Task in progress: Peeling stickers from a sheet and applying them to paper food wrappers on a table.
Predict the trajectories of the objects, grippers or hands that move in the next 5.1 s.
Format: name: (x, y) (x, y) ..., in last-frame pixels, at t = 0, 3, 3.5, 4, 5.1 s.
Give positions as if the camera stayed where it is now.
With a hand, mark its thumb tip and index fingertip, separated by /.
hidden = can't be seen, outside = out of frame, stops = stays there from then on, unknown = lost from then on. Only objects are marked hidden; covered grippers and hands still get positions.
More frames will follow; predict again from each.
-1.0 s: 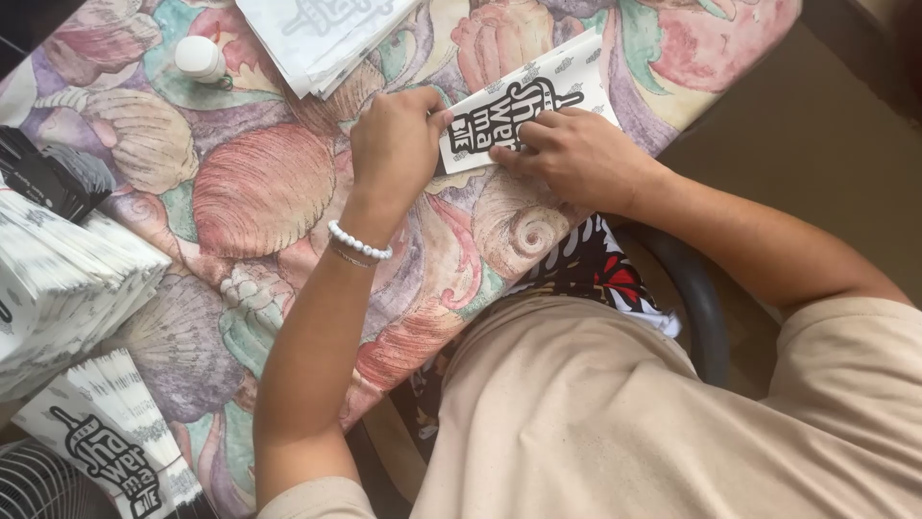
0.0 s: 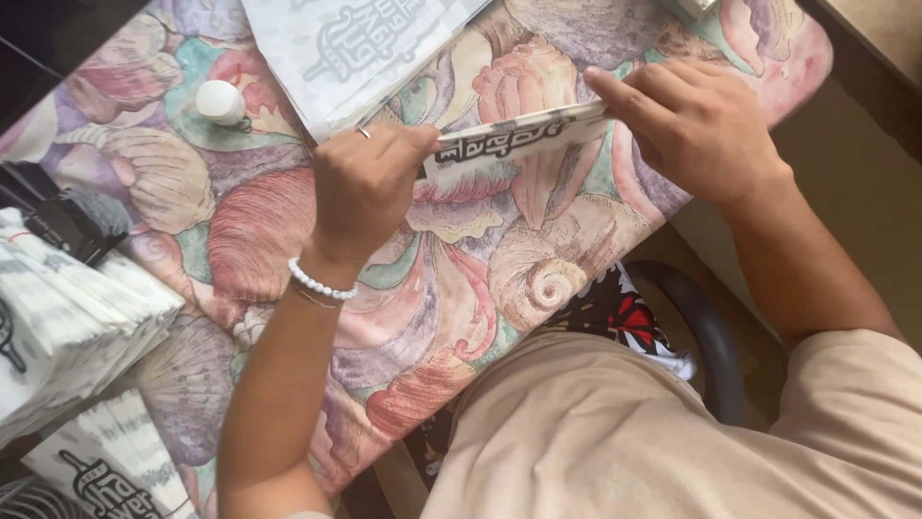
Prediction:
folded printed shawarma wrapper: (511, 137) outside hidden hidden hidden
printed shawarma wrapper sheet: (367, 40) (376, 44) (372, 46) (377, 37) (355, 61)
right hand: (609, 102)/(589, 76) (356, 103)/(335, 94) (356, 78)/(357, 85) (368, 64)/(365, 63) (346, 74)/(370, 74)

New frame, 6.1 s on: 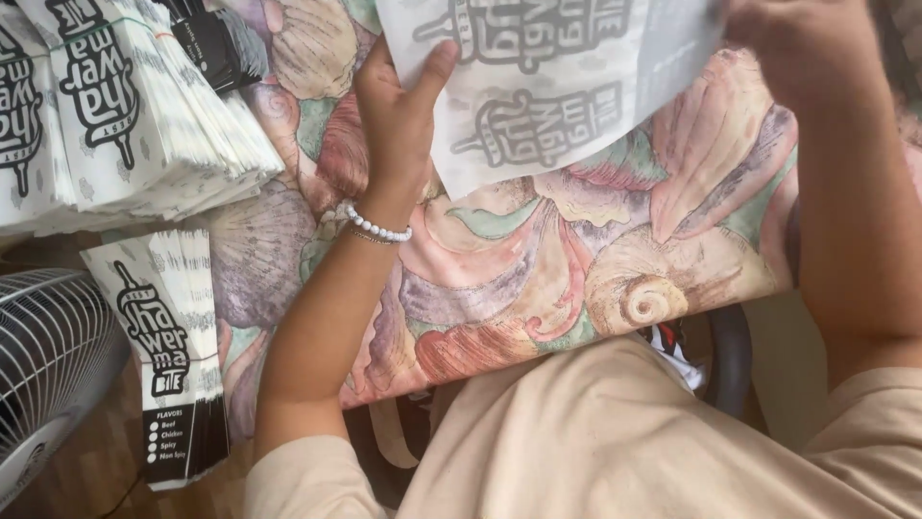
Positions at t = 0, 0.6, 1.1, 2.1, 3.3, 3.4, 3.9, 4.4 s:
printed shawarma wrapper sheet: (555, 72) (555, 59) (561, 62) (547, 47) (547, 34) (554, 37) (544, 37) (542, 51)
left hand: (455, 46)/(438, 28) (435, 34)/(430, 3) (439, 47)/(442, 53) (468, 65)/(450, 40) (463, 61)/(473, 48) (473, 70)/(473, 52) (466, 69)/(460, 52) (449, 55)/(451, 42)
right hand: (705, 30)/(734, 21) (697, 8)/outside (672, 12)/outside (667, 17)/outside (677, 13)/outside (674, 13)/outside (660, 25)/outside (656, 27)/outside

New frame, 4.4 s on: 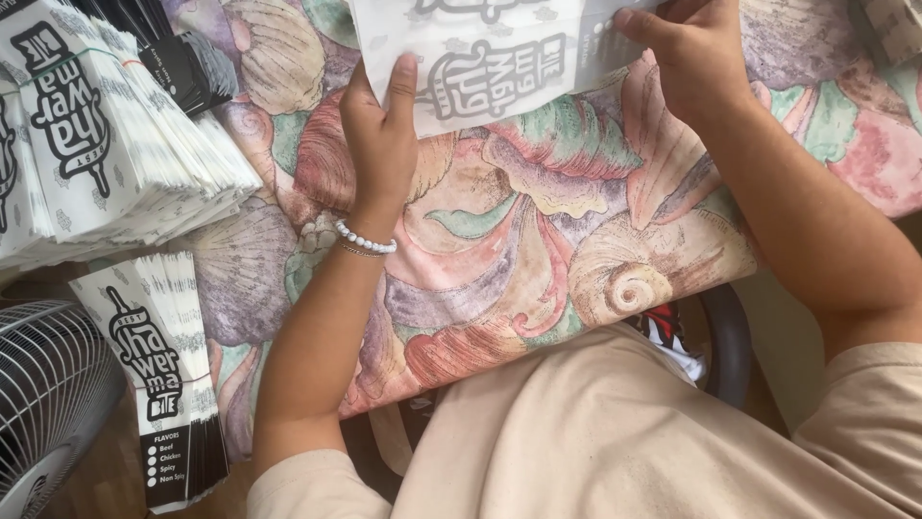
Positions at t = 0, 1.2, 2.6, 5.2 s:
printed shawarma wrapper sheet: (504, 50) (505, 47) (500, 22) (596, 211)
left hand: (408, 62)/(412, 49) (433, 72)/(428, 58) (417, 73)/(409, 54) (457, 217)/(436, 168)

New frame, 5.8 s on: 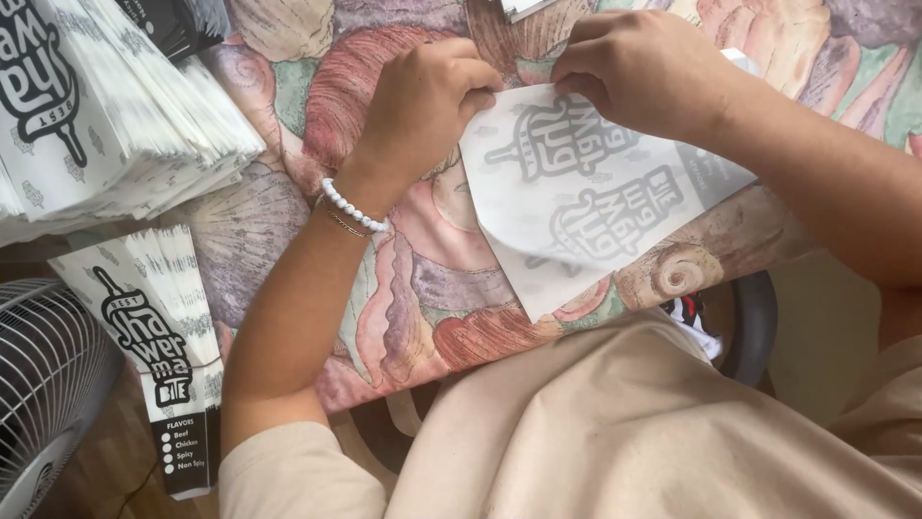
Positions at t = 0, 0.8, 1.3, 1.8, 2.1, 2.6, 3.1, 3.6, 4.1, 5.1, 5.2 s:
printed shawarma wrapper sheet: (605, 180) (604, 181) (604, 184) (600, 183) (607, 184) (624, 175) (624, 177) (625, 180) (623, 179) (602, 173) (598, 172)
left hand: (494, 97)/(499, 88) (471, 91)/(482, 95) (484, 102)/(475, 112) (440, 96)/(415, 124) (478, 122)/(521, 86) (487, 139)/(519, 95) (480, 142)/(522, 89) (496, 138)/(554, 95) (513, 137)/(571, 84) (486, 129)/(539, 93) (490, 133)/(544, 88)
right hand: (562, 73)/(562, 87) (580, 81)/(562, 82) (583, 88)/(547, 96) (581, 89)/(516, 95) (585, 89)/(531, 91) (716, 50)/(670, 47) unknown

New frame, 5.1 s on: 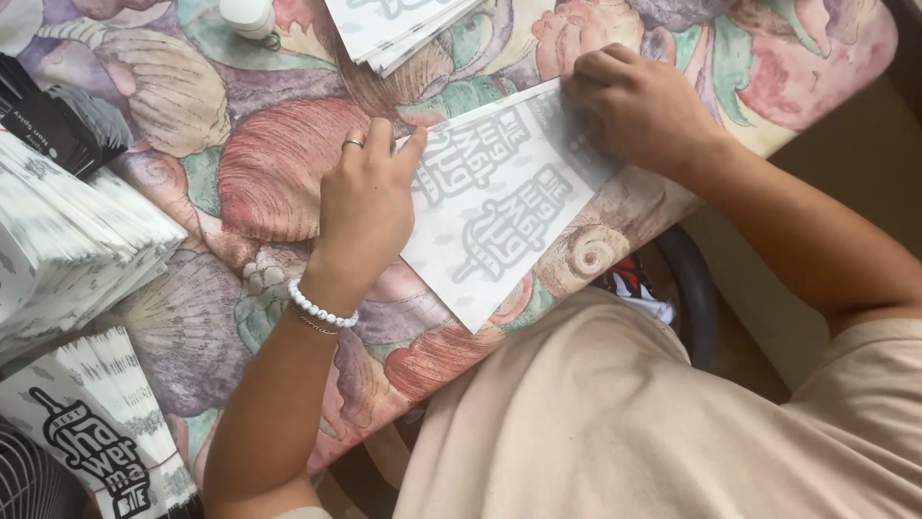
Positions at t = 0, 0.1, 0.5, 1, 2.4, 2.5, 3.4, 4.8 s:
printed shawarma wrapper sheet: (497, 187) (494, 188) (495, 193) (495, 197) (493, 200) (491, 205) (498, 190) (511, 84)
left hand: (381, 175)/(419, 133) (386, 176)/(422, 129) (385, 179)/(407, 134) (388, 184)/(418, 132) (398, 183)/(414, 132) (393, 181)/(412, 132) (399, 156)/(421, 130) (441, 104)/(450, 83)
right hand: (578, 108)/(561, 89) (557, 110)/(549, 95) (493, 130)/(492, 124) (475, 135)/(478, 139) (489, 132)/(489, 132) (461, 147)/(458, 139) (563, 90)/(557, 100) (566, 75)/(566, 60)

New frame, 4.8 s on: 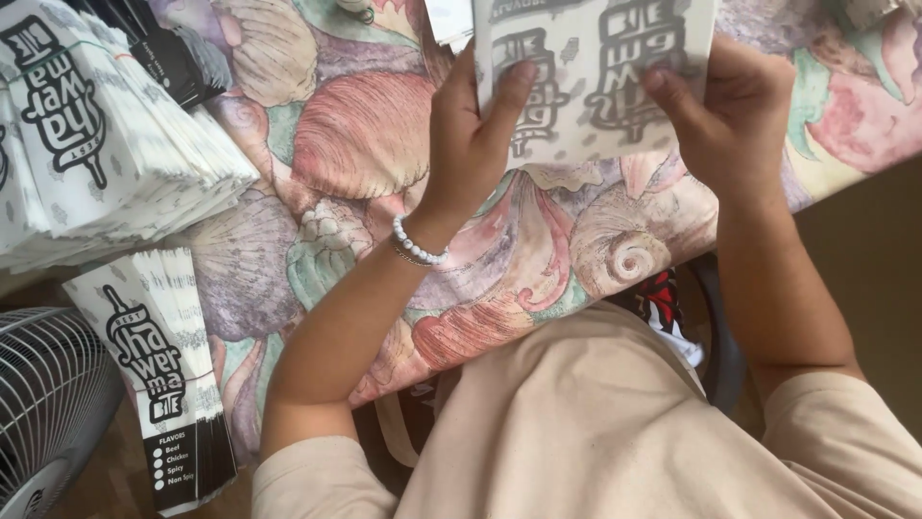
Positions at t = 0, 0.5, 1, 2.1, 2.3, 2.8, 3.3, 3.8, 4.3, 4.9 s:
printed shawarma wrapper sheet: (591, 72) (580, 105) (572, 131) (587, 137) (582, 137) (581, 140) (580, 143) (588, 133) (573, 141) (581, 141)
left hand: (526, 76)/(534, 61) (465, 122)/(454, 62) (458, 122)/(461, 110) (485, 197)/(488, 190) (480, 196)/(487, 187) (459, 200)/(485, 198) (463, 206)/(482, 204) (484, 205)/(485, 195) (465, 205)/(514, 180) (459, 208)/(520, 184)

